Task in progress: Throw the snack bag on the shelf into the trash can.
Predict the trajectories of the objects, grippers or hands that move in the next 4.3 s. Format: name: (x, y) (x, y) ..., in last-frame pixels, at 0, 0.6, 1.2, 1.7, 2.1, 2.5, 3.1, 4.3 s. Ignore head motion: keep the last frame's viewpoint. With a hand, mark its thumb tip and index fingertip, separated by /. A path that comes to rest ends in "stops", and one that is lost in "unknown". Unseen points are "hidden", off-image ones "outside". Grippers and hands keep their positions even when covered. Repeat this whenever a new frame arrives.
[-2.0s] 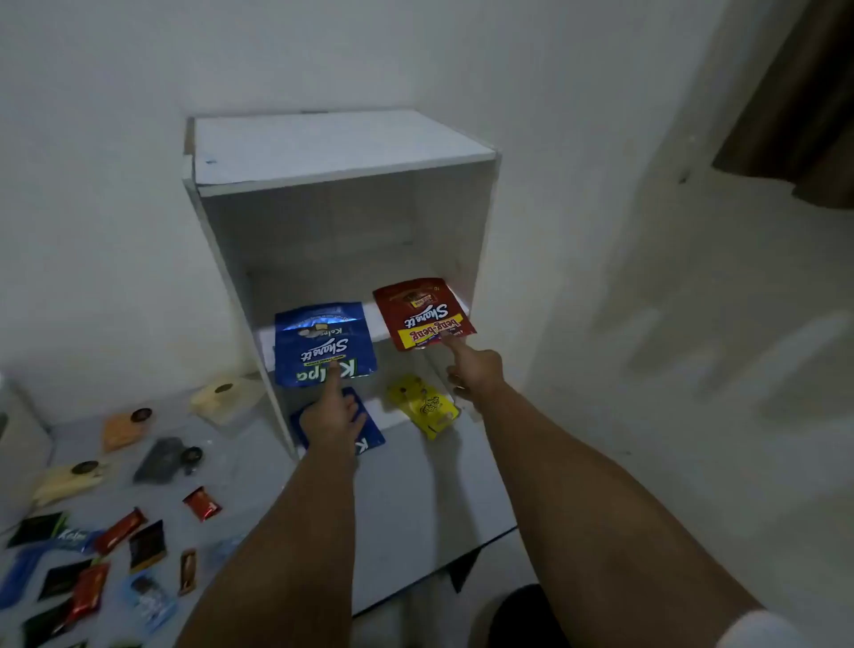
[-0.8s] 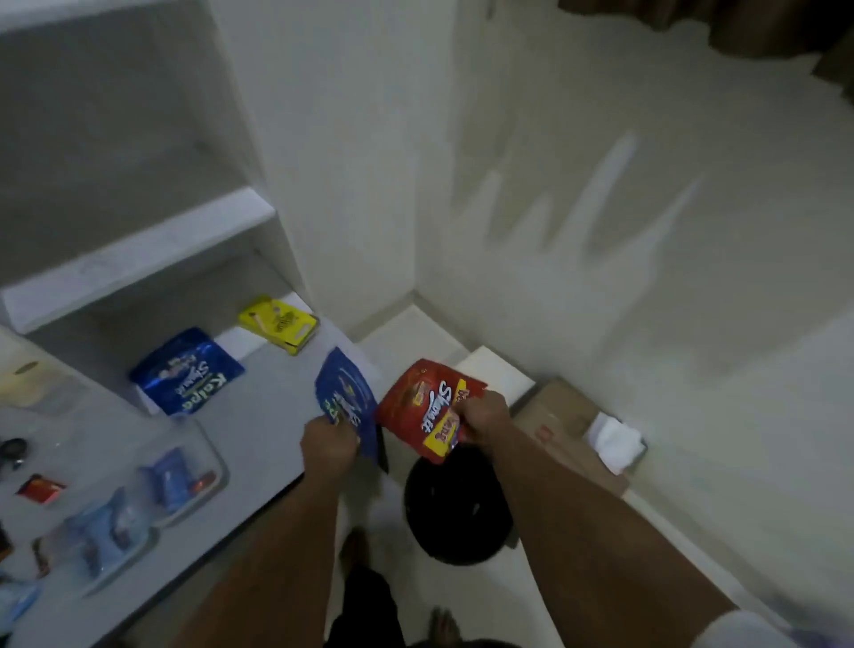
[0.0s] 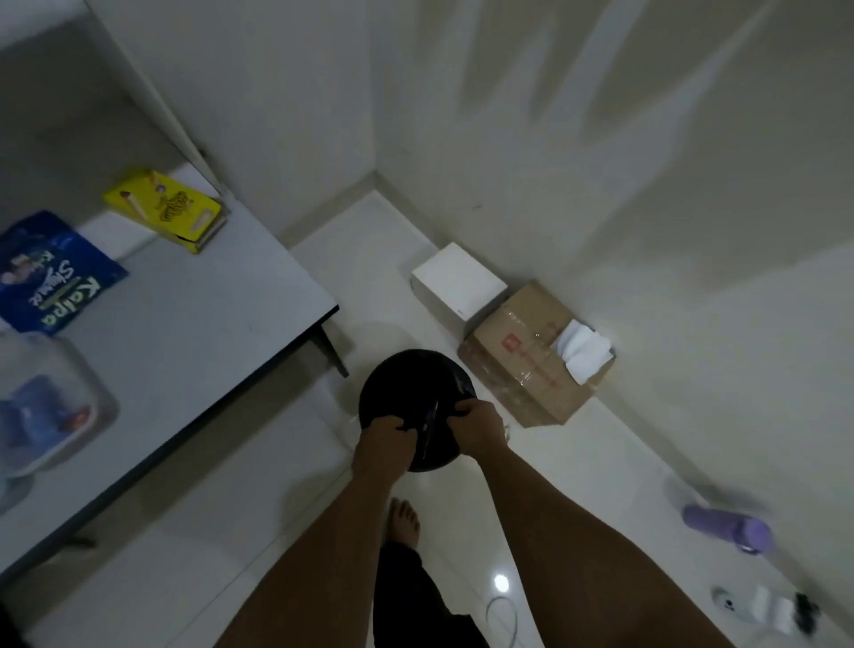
blue Kalpa snack bag: (374, 374) (428, 419) (428, 419) (428, 419) (428, 419) (428, 419) (428, 419) hidden
red snack bag: (393, 368) (401, 404) (401, 404) (401, 404) (401, 404) (401, 404) (401, 404) hidden
blue Kalpa snack bag: (48, 274) (48, 274) (48, 274) (48, 274) (51, 277) (70, 272) (38, 262) (434, 407)
yellow snack box: (167, 208) (167, 208) (167, 208) (152, 206) (167, 220) (179, 229) (157, 242) (458, 415)
left hand: (413, 434)/(404, 430) (151, 382)/(145, 379) outside (25, 292)/(9, 297) (35, 297)/outside (41, 290)/outside (24, 279)/(34, 287) (434, 428)/(430, 423)
right hand: (456, 425)/(455, 430) (270, 345)/(290, 332) (141, 257)/(167, 245) (124, 201)/(167, 185) (134, 211)/(177, 192) (140, 220)/(186, 200) (138, 237)/(146, 239) (471, 414)/(476, 423)

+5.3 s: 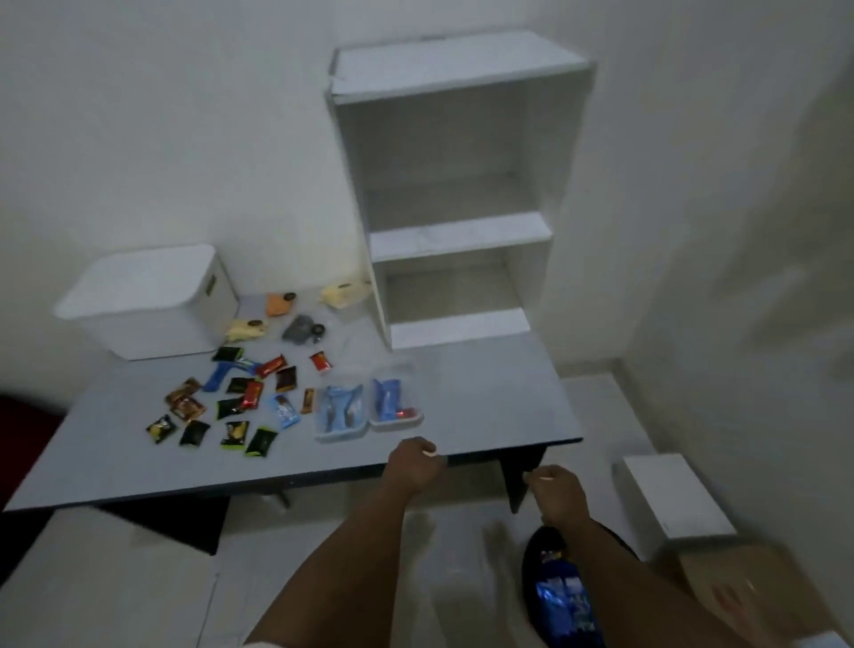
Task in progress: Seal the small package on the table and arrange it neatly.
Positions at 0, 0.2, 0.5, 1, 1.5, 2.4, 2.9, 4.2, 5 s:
clear pouch of yellow sticks: (247, 329) (247, 329) (247, 329) (247, 329) (247, 329) (241, 323) (219, 348) (286, 333) (285, 329)
left hand: (446, 461)/(437, 454) (346, 429)/(340, 424) (239, 412)/(239, 408) (220, 348)/(220, 349) (244, 332)/(228, 325) (222, 313)/(226, 316) (185, 313)/(195, 333) (260, 313)/(250, 328) (256, 292)/(261, 299)
right hand: (526, 482)/(530, 484) (433, 441)/(438, 441) (327, 407)/(333, 411) (272, 340)/(279, 348) (268, 314)/(280, 317) (241, 304)/(238, 306) (209, 333)/(208, 326) (293, 316)/(284, 311) (273, 281)/(277, 288)

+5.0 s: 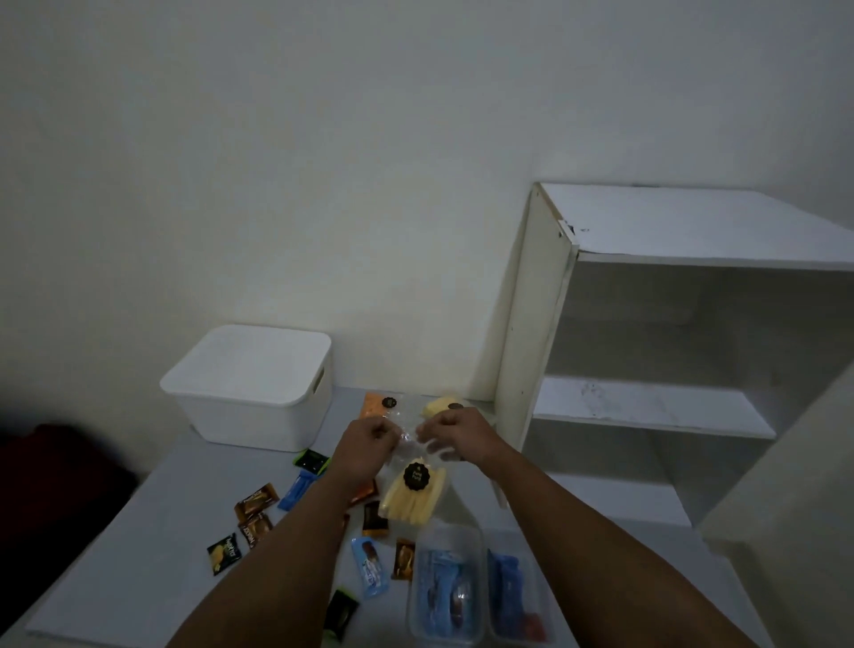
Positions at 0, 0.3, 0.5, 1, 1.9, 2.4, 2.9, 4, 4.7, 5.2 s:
clear pouch of yellow sticks: (414, 484) (391, 463) (383, 456) (345, 429) (301, 431) (293, 414) (287, 416) (280, 423) (289, 430) (288, 430)
left hand: (396, 434)/(400, 445) (378, 413)/(382, 426) (366, 402)/(367, 418) (337, 380)/(338, 393) (294, 382)/(290, 392) (282, 365)/(285, 379) (279, 371)/(284, 378) (277, 383)/(282, 389) (280, 381)/(282, 391) (279, 385)/(277, 395)
right hand: (422, 428)/(421, 435) (403, 416)/(403, 421) (389, 410)/(392, 412) (349, 387)/(352, 388) (307, 392)/(308, 395) (296, 375)/(303, 381) (290, 378)/(294, 383) (289, 382)/(289, 386) (289, 387)/(288, 389) (299, 395)/(305, 405)

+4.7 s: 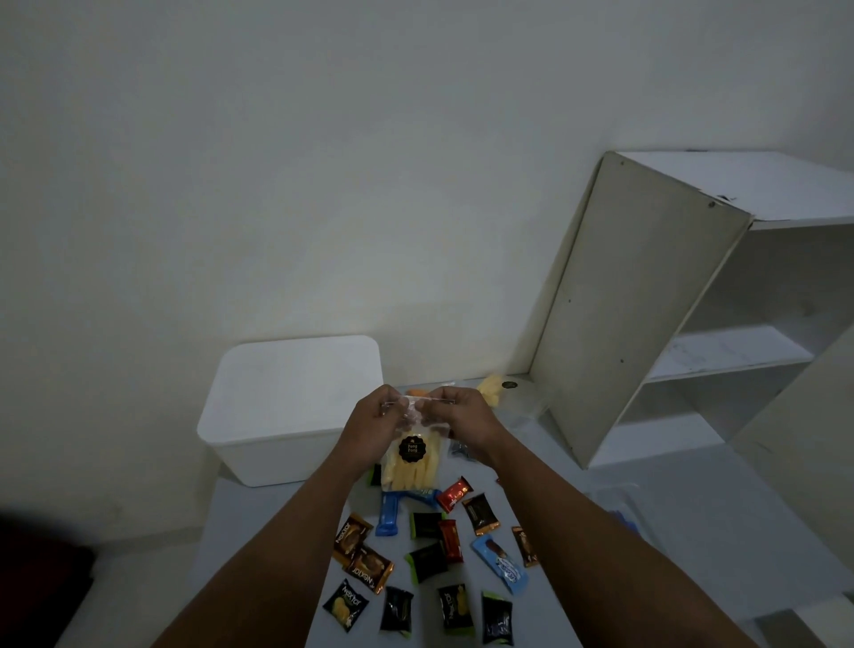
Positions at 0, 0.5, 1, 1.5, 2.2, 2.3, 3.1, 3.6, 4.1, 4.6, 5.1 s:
clear pouch of yellow sticks: (411, 452) (407, 452) (413, 457) (417, 460) (415, 462) (412, 461) (428, 454) (426, 457) (428, 467) (450, 459) (511, 436)
left hand: (402, 401)/(405, 411) (400, 405)/(404, 417) (399, 407)/(399, 419) (407, 408)/(415, 424) (398, 408)/(408, 422) (397, 407)/(406, 421) (414, 407)/(423, 427) (410, 399)/(418, 421) (419, 425)/(425, 436) (442, 426)/(452, 438) (506, 398)/(504, 410)
right hand: (418, 406)/(418, 408) (429, 412)/(431, 420) (437, 407)/(433, 414) (429, 418)/(435, 429) (431, 420)/(436, 429) (436, 420)/(439, 430) (424, 422)/(421, 417) (422, 416)/(417, 414) (430, 428)/(431, 435) (460, 436)/(456, 439) (512, 403)/(510, 408)

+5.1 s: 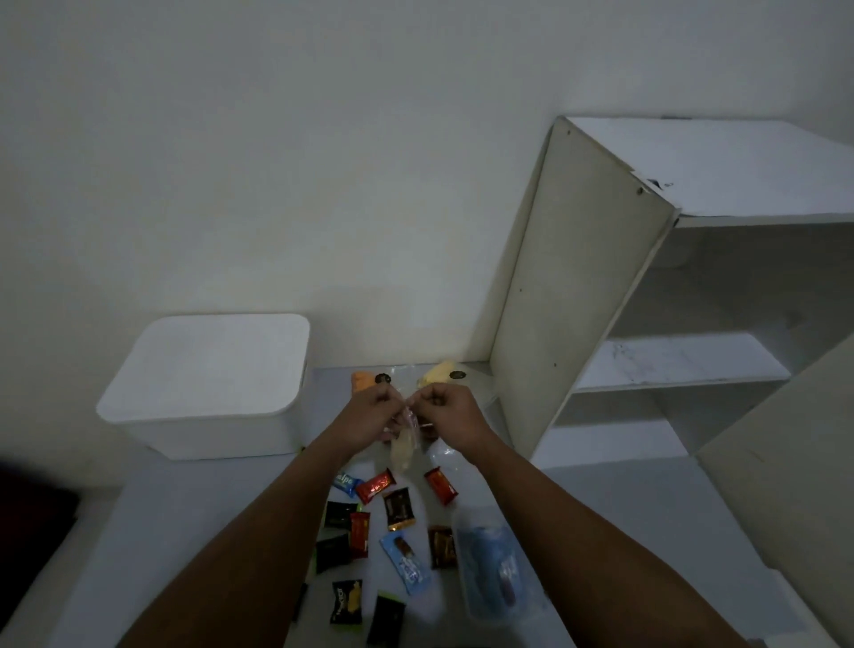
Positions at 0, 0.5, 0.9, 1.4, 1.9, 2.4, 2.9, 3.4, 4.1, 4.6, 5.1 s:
clear pouch of yellow sticks: (403, 442) (430, 426) (425, 429) (408, 430) (382, 403) (343, 364) (332, 366) stops
clear pouch of orange snacks: (372, 381) (372, 381) (372, 381) (372, 381) (372, 381) (372, 381) (372, 381) (378, 381) (410, 369) (407, 403) (398, 452)
left hand: (405, 400)/(405, 412) (421, 395)/(426, 408) (407, 404)/(416, 415) (397, 401)/(395, 396) (365, 372)/(368, 377) (346, 379)/(342, 385) (349, 380)/(345, 385) (367, 389)/(372, 387) (381, 378)/(382, 382) (397, 364)/(403, 381) (379, 423)/(385, 428)
right hand: (415, 405)/(413, 410) (434, 402)/(432, 389) (424, 418)/(423, 408) (428, 412)/(425, 416) (407, 397)/(401, 395) (365, 359)/(356, 356) (368, 355)/(357, 349) (406, 373)/(418, 362) (405, 357)/(408, 347) (402, 384)/(399, 376) (381, 425)/(387, 415)

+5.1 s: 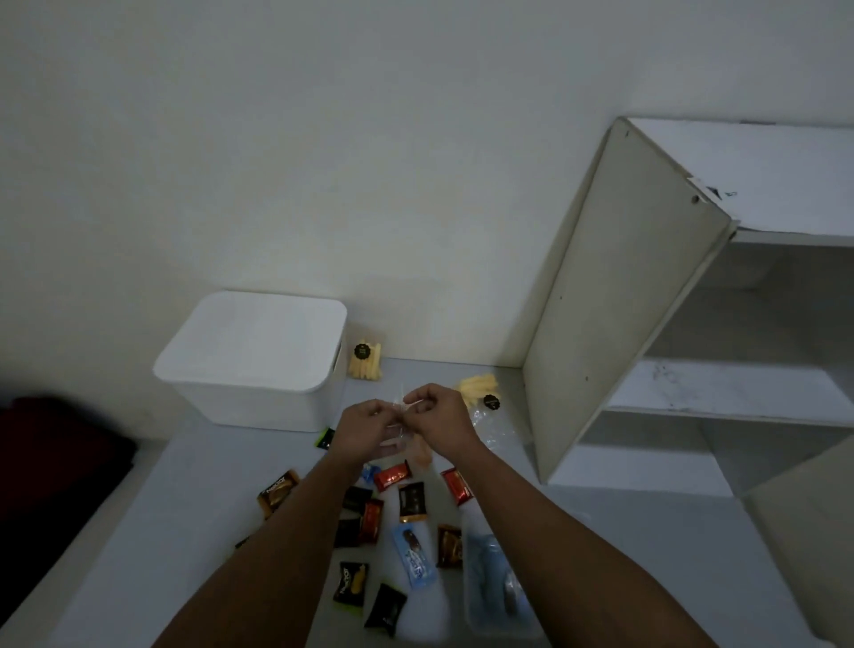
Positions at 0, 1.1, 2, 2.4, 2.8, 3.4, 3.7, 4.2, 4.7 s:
clear pouch of orange snacks: (414, 445) (293, 499) (266, 502) (251, 516) (259, 525) (247, 521) (251, 520) (259, 513) (254, 502)
left hand: (398, 414)/(403, 419) (278, 486)/(258, 497) (273, 444)/(276, 464) (263, 451)/(262, 467) (258, 460)/(252, 479) (257, 467)/(257, 481) (256, 473)/(257, 484) (265, 473)/(267, 486) (264, 450)/(268, 464)
right hand: (400, 416)/(407, 407) (327, 480)/(327, 457) (292, 452)/(299, 455) (283, 461)/(291, 461) (283, 466)/(291, 469) (279, 473)/(280, 475) (284, 473)/(289, 477) (297, 476)/(304, 480) (296, 461)/(306, 466)

